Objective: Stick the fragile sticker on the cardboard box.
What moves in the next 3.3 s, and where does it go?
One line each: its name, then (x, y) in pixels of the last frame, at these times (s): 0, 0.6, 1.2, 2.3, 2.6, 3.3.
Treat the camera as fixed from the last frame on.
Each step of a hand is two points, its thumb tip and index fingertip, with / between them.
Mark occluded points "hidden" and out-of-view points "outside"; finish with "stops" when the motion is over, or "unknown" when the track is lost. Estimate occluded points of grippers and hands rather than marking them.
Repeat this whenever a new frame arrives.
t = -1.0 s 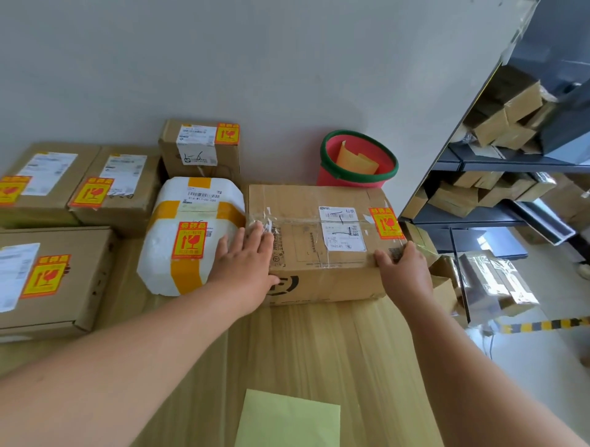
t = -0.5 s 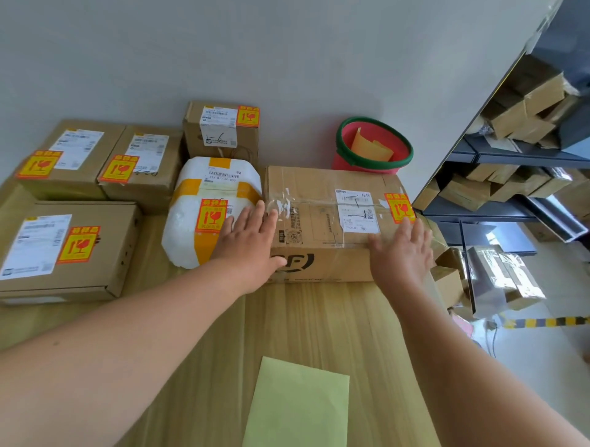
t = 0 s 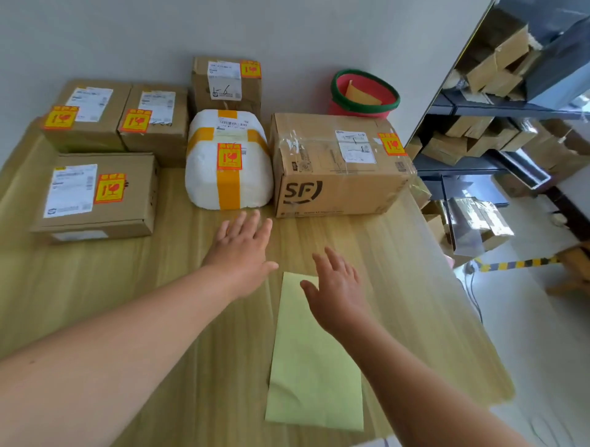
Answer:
yellow sticker backing sheet: (315, 355) (322, 318) (323, 322) (340, 204) (346, 196) (348, 102)
left hand: (277, 255)/(269, 210) (321, 373)/(321, 323) (384, 324)/(369, 266) (334, 167)/(357, 163) (369, 139)/(387, 133) (351, 105)/(345, 78)
right hand: (302, 276)/(316, 247) (344, 367)/(353, 328) (397, 334)/(399, 278) (439, 168)/(410, 185) (422, 175)/(423, 166) (411, 59)/(401, 51)

